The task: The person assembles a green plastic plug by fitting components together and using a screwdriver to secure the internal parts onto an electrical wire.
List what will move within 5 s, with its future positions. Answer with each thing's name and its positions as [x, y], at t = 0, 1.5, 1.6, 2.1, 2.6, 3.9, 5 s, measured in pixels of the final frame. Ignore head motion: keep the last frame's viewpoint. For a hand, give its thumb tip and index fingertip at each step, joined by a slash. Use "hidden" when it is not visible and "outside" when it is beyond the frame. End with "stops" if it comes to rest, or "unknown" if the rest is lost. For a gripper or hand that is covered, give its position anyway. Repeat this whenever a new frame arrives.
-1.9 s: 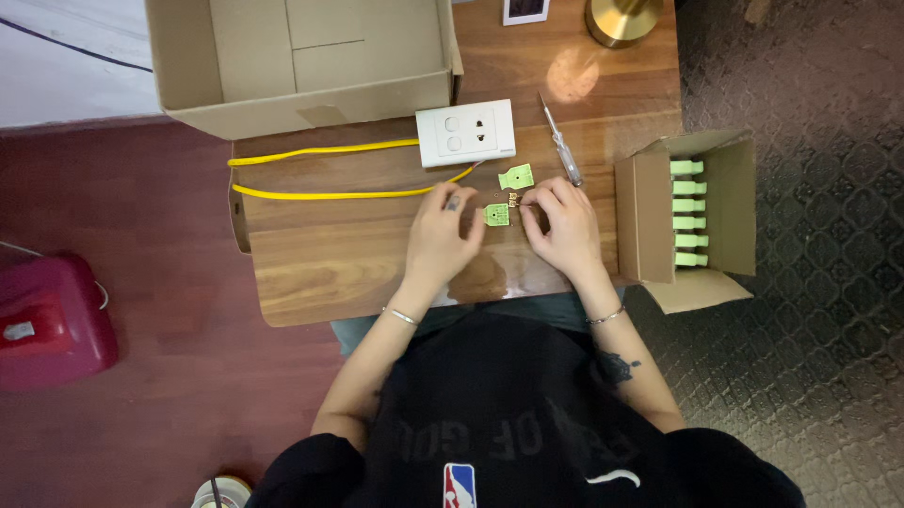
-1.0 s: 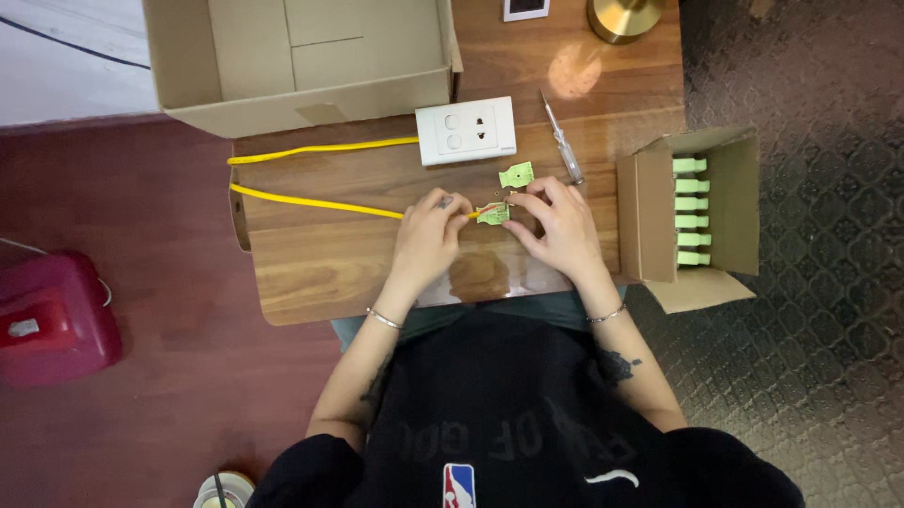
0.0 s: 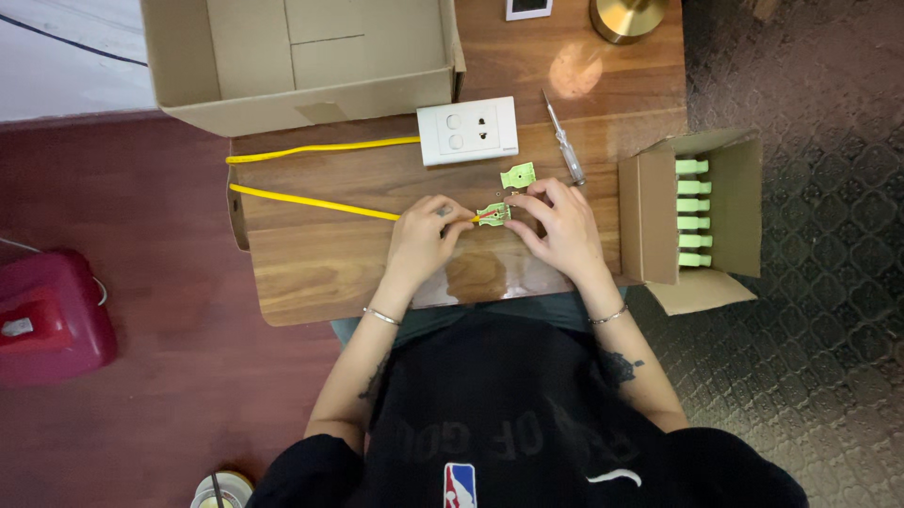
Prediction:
right hand: [507, 223]/[508, 201] [518, 216]/[515, 216] [518, 216]/[512, 218] [518, 218]/[510, 220] [534, 198]/[531, 195] [529, 191]/[520, 179] [523, 188]/[530, 162]

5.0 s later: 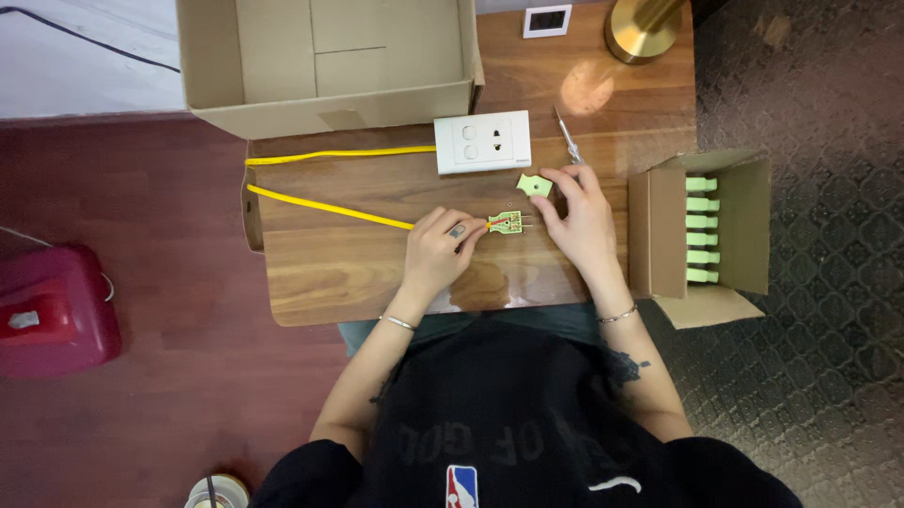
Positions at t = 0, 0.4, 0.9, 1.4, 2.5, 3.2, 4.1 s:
green plug cover half: [535, 185] [525, 208] [507, 222] stops
left hand: [482, 227]/[484, 226] [482, 227]/[484, 226] [481, 226]/[485, 225] [494, 232]/[493, 209] [501, 229]/[503, 233] [501, 208]/[500, 211] [482, 209]/[484, 205]
right hand: [536, 199]/[543, 174] [523, 222]/[524, 195] [509, 235]/[508, 211] [509, 237]/[509, 219] [514, 238]/[516, 227] [511, 237]/[510, 216] [508, 236]/[509, 215]

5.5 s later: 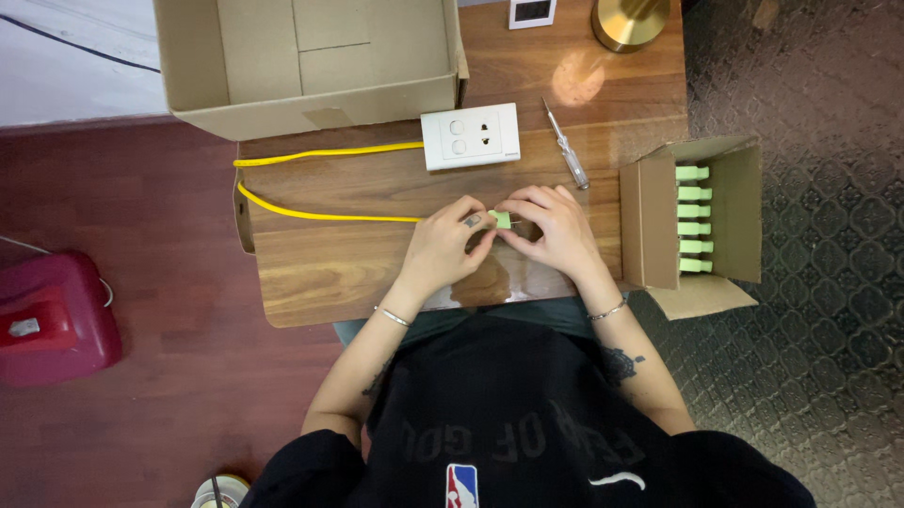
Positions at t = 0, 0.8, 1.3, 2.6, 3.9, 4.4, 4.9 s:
green plug base half: [500, 223] [500, 224] [496, 209] [496, 204] [491, 190] stops
green plug cover half: [500, 220] [501, 221] [496, 206] [495, 201] [491, 189] stops
clear-handled screwdriver: [565, 145] [565, 145] [565, 145] [565, 145] [538, 214] [531, 213] [529, 211]
left hand: [491, 238]/[491, 226] [485, 232]/[492, 226] [493, 223]/[491, 209] [499, 219]/[498, 203] [486, 204]/[485, 194] stops
right hand: [498, 231]/[499, 210] [498, 235]/[498, 205] [528, 222]/[530, 217] [502, 206]/[513, 201] [554, 231]/[548, 221] [541, 229]/[540, 218] [540, 225]/[542, 206]

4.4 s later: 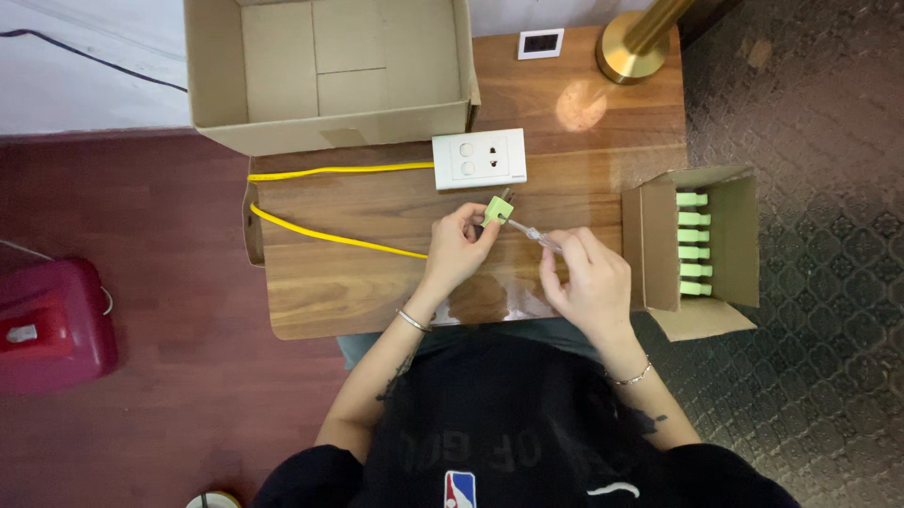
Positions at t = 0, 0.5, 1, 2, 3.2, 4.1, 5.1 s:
right hand: [547, 251]/[546, 240] [546, 247]/[548, 229] [540, 248]/[543, 225] [540, 246]/[546, 229] [542, 243]/[548, 237] [540, 242]/[546, 241] [534, 239]/[544, 242]

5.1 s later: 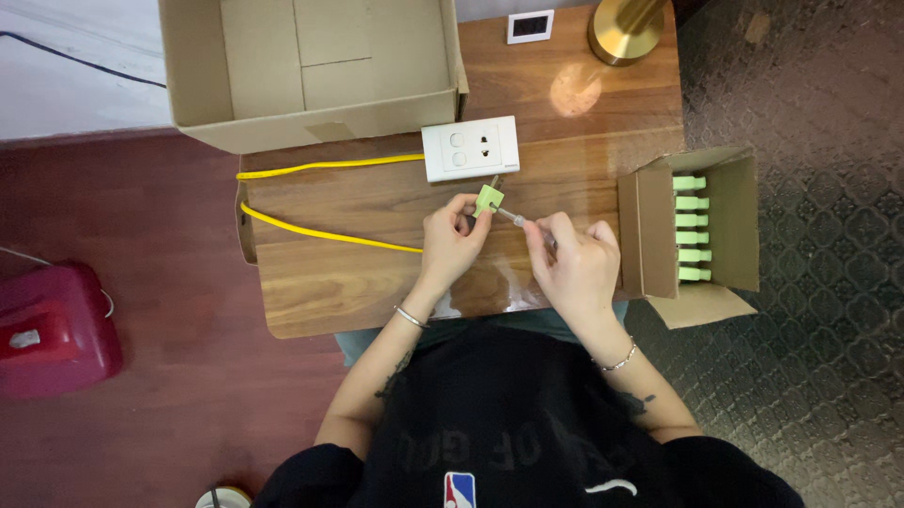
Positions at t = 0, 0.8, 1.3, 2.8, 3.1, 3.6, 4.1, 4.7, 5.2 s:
green plug base half: [487, 202] [489, 202] [490, 203] [489, 201] [491, 202] [494, 197] [502, 138] [491, 132] [491, 137]
green plug cover half: [487, 200] [489, 201] [490, 201] [489, 199] [491, 200] [494, 194] [501, 135] [491, 129] [490, 134]
yellow electrical cable: [305, 231] [305, 231] [307, 232] [306, 232] [305, 231] [303, 231] [306, 184] stops
clear-handled screwdriver: [525, 224] [528, 223] [527, 225] [561, 167] stops
left hand: [484, 216]/[484, 203] [485, 215]/[486, 202] [485, 216]/[487, 203] [485, 214]/[485, 201] [487, 214]/[485, 203] [489, 210]/[487, 199] [483, 215]/[482, 213] [467, 165]/[445, 137] [466, 166]/[448, 139]
right hand: [528, 229]/[539, 232] [541, 239]/[540, 229] [534, 240]/[537, 232] [561, 187]/[574, 185] [552, 189]/[565, 179] [502, 203]/[488, 196] [492, 146]/[502, 125] [485, 142]/[495, 123] [482, 151]/[493, 129]

